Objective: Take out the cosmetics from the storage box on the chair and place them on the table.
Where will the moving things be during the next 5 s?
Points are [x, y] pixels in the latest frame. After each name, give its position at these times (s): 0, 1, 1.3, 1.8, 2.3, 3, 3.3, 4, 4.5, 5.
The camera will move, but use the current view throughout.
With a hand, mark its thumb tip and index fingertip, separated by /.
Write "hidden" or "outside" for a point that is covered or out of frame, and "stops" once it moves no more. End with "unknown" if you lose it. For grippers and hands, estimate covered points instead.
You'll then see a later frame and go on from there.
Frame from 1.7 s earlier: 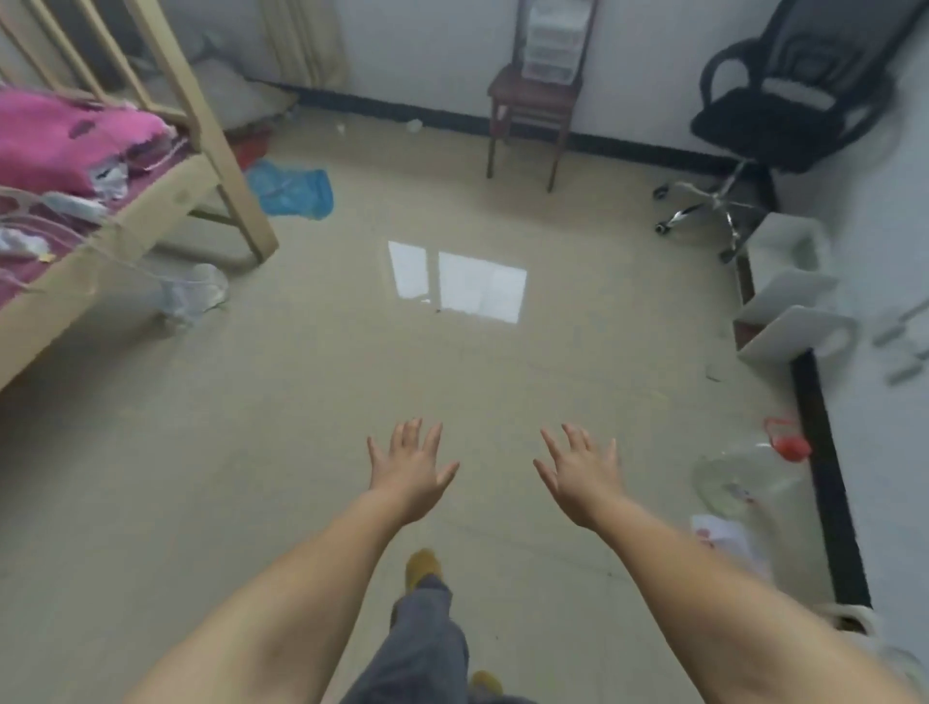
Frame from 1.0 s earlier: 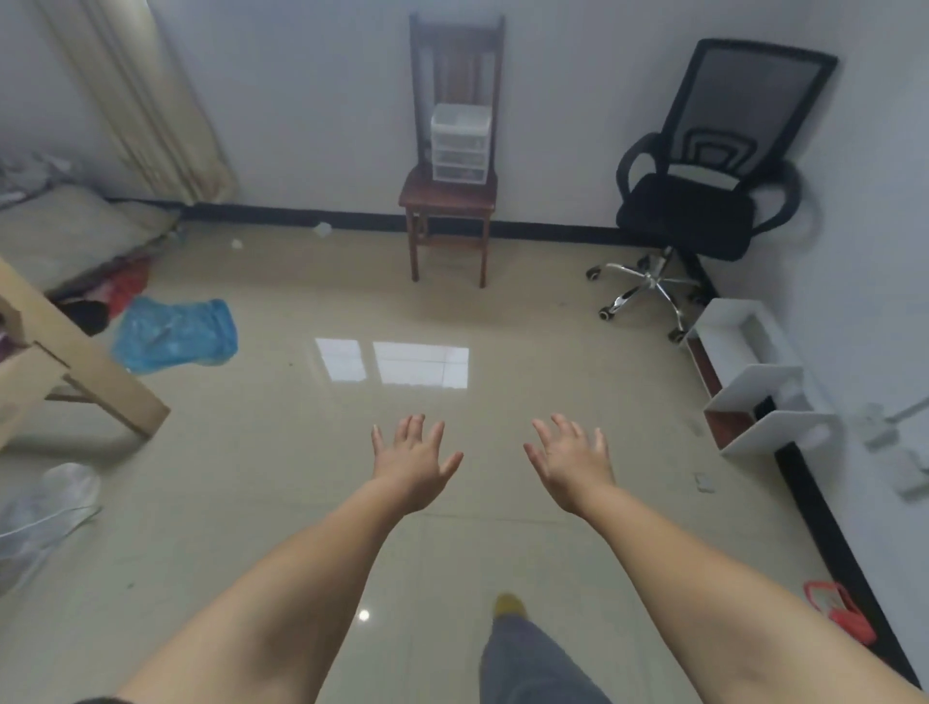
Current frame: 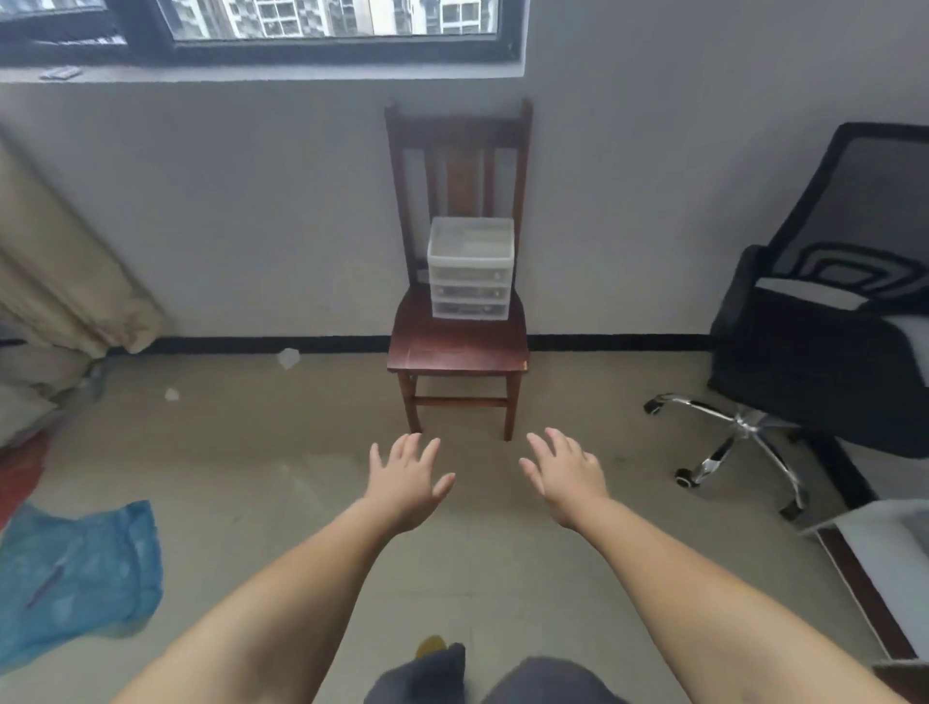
dark nine-color eyeshadow palette: hidden hidden hidden [453, 269] [453, 269] [453, 282] [453, 314] [457, 290] [422, 267] [357, 391]
translucent white makeup palette: hidden hidden hidden [480, 276] [480, 276] [480, 288] [480, 324] [482, 302] [442, 263] [376, 358]
left hand: [451, 469]/[434, 434] [440, 278]/[451, 258] [436, 277]/[448, 265] [438, 278]/[450, 252] [444, 313]/[455, 308] [453, 306]/[454, 294] [453, 336]/[454, 329] [455, 311]/[459, 287] [425, 291]/[413, 274] [369, 413]/[328, 410]
right hand: [524, 456]/[531, 430] [476, 295]/[471, 295] [470, 294]/[467, 291] [469, 324]/[467, 320] [486, 297]/[482, 304] [476, 298]/[481, 288] [474, 328]/[482, 326] [476, 309]/[483, 290] [450, 277]/[444, 262] [393, 370]/[360, 360]

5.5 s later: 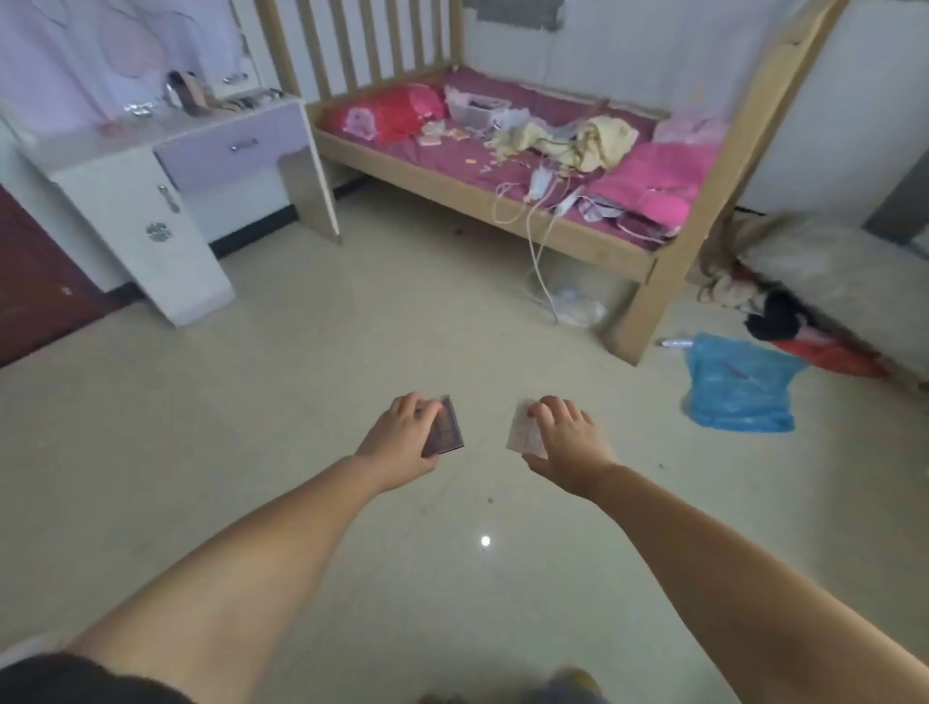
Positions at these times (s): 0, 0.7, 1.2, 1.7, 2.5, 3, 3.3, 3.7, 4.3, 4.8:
dark nine-color eyeshadow palette: [441, 427] [192, 276] [108, 203] [106, 141] [114, 122] [121, 130] [115, 125] hidden hidden hidden
translucent white makeup palette: [527, 430] [252, 268] [158, 194] [147, 134] [134, 114] [139, 123] [137, 116] hidden hidden hidden
left hand: [436, 451]/[435, 407] [205, 306]/[191, 280] [122, 229]/[112, 214] [116, 163]/[108, 151] [123, 138]/[119, 133] [128, 143]/[125, 138] [117, 107]/[115, 109] [165, 88]/[179, 89] [197, 195]/[223, 195] [187, 276]/[220, 279]
right hand: [524, 452]/[530, 408] [264, 287]/[258, 265] [173, 211]/[168, 197] [159, 150]/[156, 139] [142, 128]/[139, 122] [147, 136]/[144, 132] [133, 97]/[140, 100] [175, 84]/[191, 81] [162, 181]/[210, 209] [136, 272]/[171, 311]

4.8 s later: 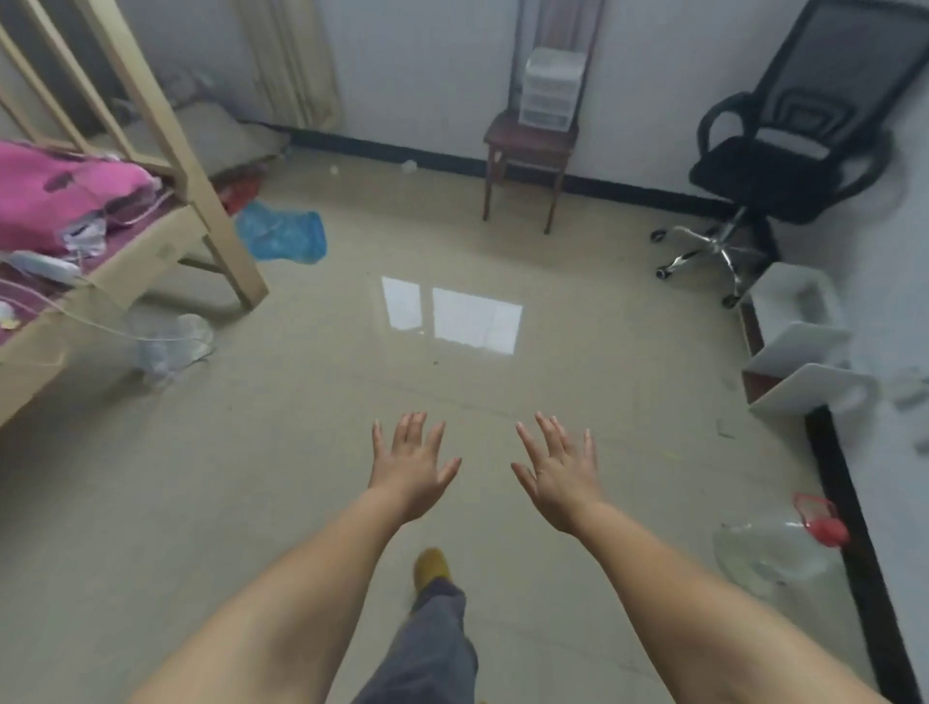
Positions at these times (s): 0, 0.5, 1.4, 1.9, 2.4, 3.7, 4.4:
left hand: [455, 453]/[438, 414] [490, 264]/[481, 245] [506, 142]/[499, 144] [511, 100]/[508, 103] [533, 80]/[536, 70] [530, 109]/[537, 113] [536, 122]/[540, 115]
right hand: [512, 455]/[520, 416] [532, 269]/[541, 253] [528, 148]/[535, 159] [534, 103]/[539, 116] [548, 104]/[549, 115] [551, 115]/[548, 120] [544, 112]/[553, 113]

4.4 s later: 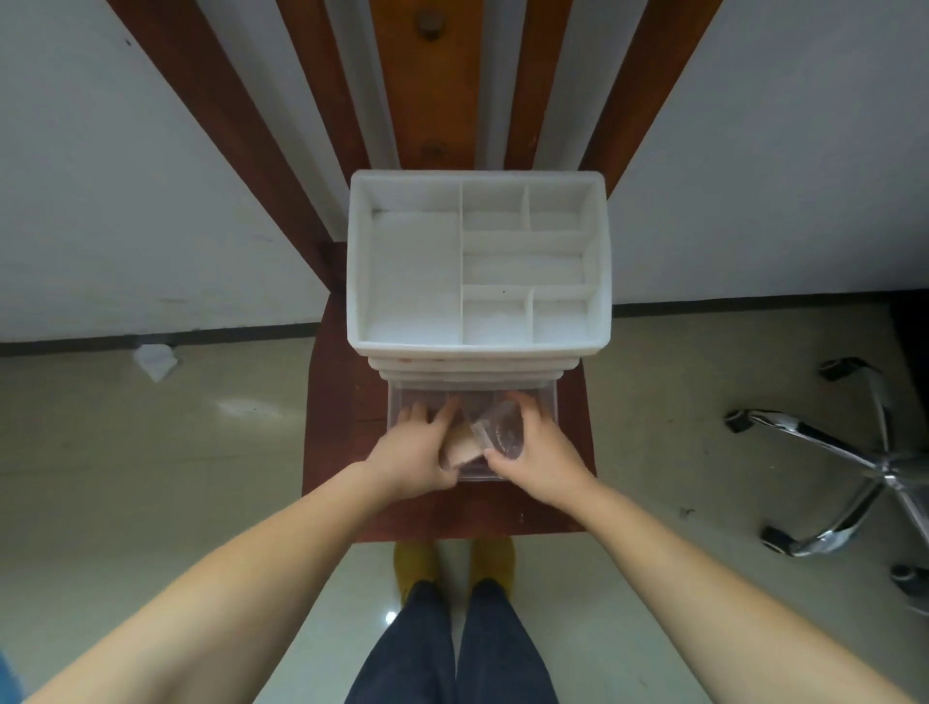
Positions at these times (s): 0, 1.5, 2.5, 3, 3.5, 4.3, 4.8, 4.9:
peach four-pan makeup palette: [460, 443] [396, 425] hidden hidden hidden hidden hidden hidden
silver square powder compact: [499, 430] [522, 407] outside hidden hidden hidden hidden hidden
left hand: [460, 470]/[457, 390] [395, 476]/[375, 374] unknown
right hand: [483, 446]/[505, 394] [528, 448]/[527, 376] outside unknown

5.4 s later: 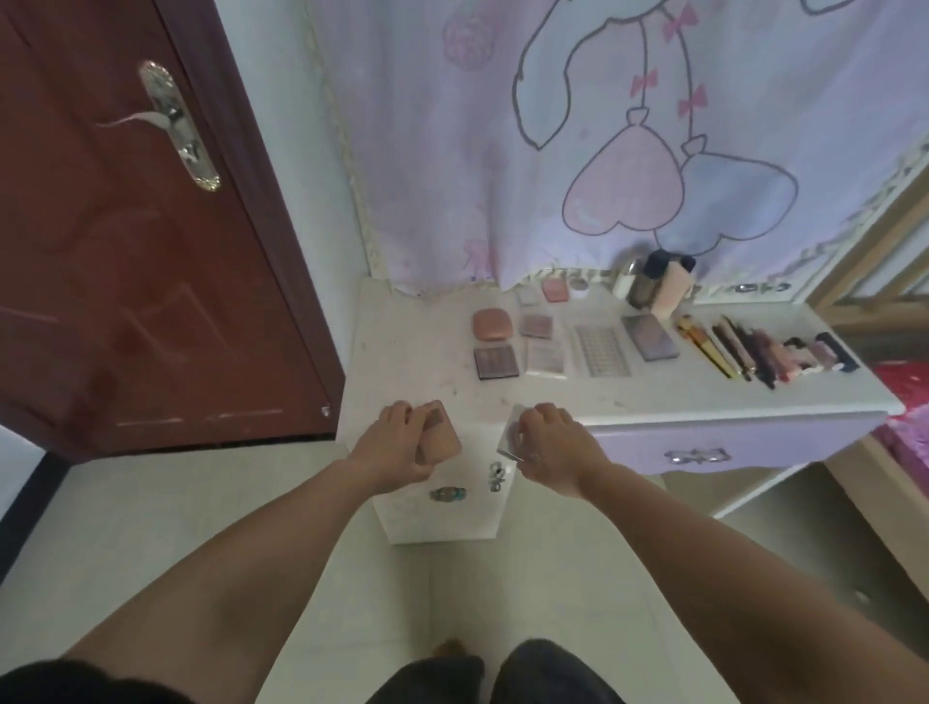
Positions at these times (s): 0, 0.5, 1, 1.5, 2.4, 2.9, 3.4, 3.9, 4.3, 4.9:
peach four-pan makeup palette: [437, 434] [410, 363] [399, 358] [374, 315] [387, 300] stops
silver square powder compact: [515, 435] [449, 356] hidden hidden [440, 350] [440, 350] [436, 352] [416, 294] [420, 278] [421, 274]
left hand: [435, 465]/[430, 408] [410, 379]/[405, 344] [401, 367]/[389, 340] [363, 299]/[394, 317] [367, 294]/[378, 291] [361, 298]/[370, 308] [395, 334]/[406, 335] [406, 292]/[436, 308] [410, 276]/[436, 287] [420, 263]/[443, 282]
right hand: [522, 452]/[527, 427] [454, 375]/[452, 356] [408, 366]/[409, 338] [368, 330]/[382, 301] [408, 276]/[398, 277] [405, 287]/[404, 292] [431, 370]/[436, 350] [408, 314]/[415, 295] [416, 294]/[418, 273] [418, 275]/[421, 260]

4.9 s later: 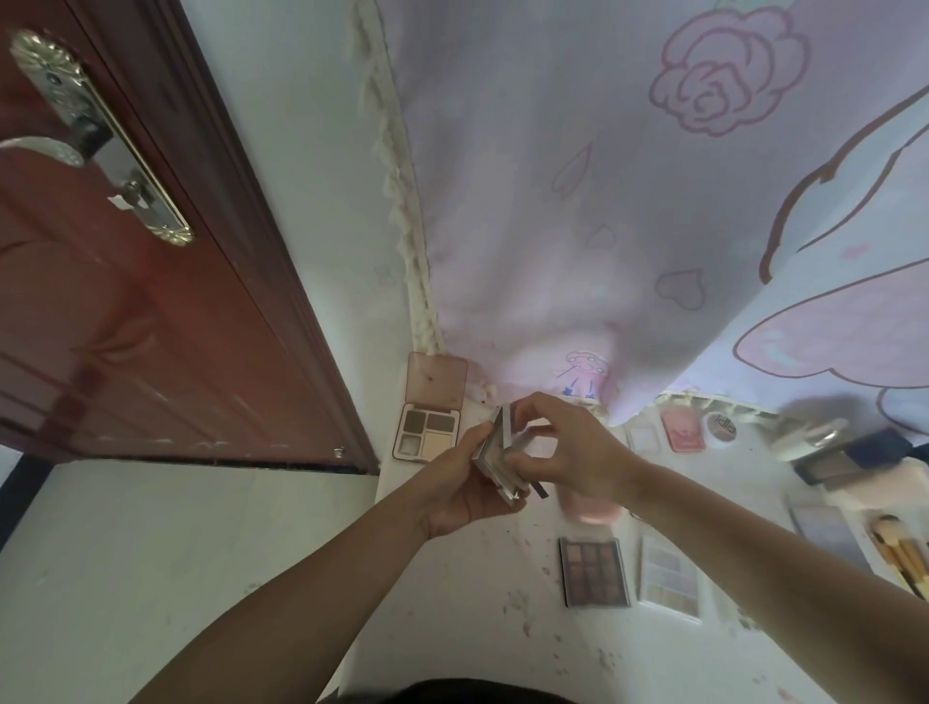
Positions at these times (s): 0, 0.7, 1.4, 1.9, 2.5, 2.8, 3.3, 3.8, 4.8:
dark nine-color eyeshadow palette: [594, 572] [594, 572] [594, 572] [594, 572] [594, 572] [594, 572] [594, 572] [581, 574] [510, 550]
silver square powder compact: [504, 459] [504, 445] [489, 425] stops
rounded pink cushion compact: [589, 507] [589, 507] [589, 507] [571, 490] [460, 525] [437, 537] [409, 511] stops
left hand: [501, 422]/[531, 445] [483, 446]/[505, 448] [485, 460]/[494, 460] [542, 479]/[559, 485] [439, 490]/[481, 500] [404, 520]/[426, 520] [381, 502]/[389, 503] [543, 555]/[546, 527] [490, 521]/[545, 540]
right hand: [500, 463]/[506, 431] [534, 400]/[527, 403] [542, 410]/[539, 403] [565, 518]/[554, 471] [471, 533]/[465, 488] [438, 443]/[438, 464] [415, 437]/[413, 429] [585, 599]/[573, 539] [539, 450]/[526, 476]

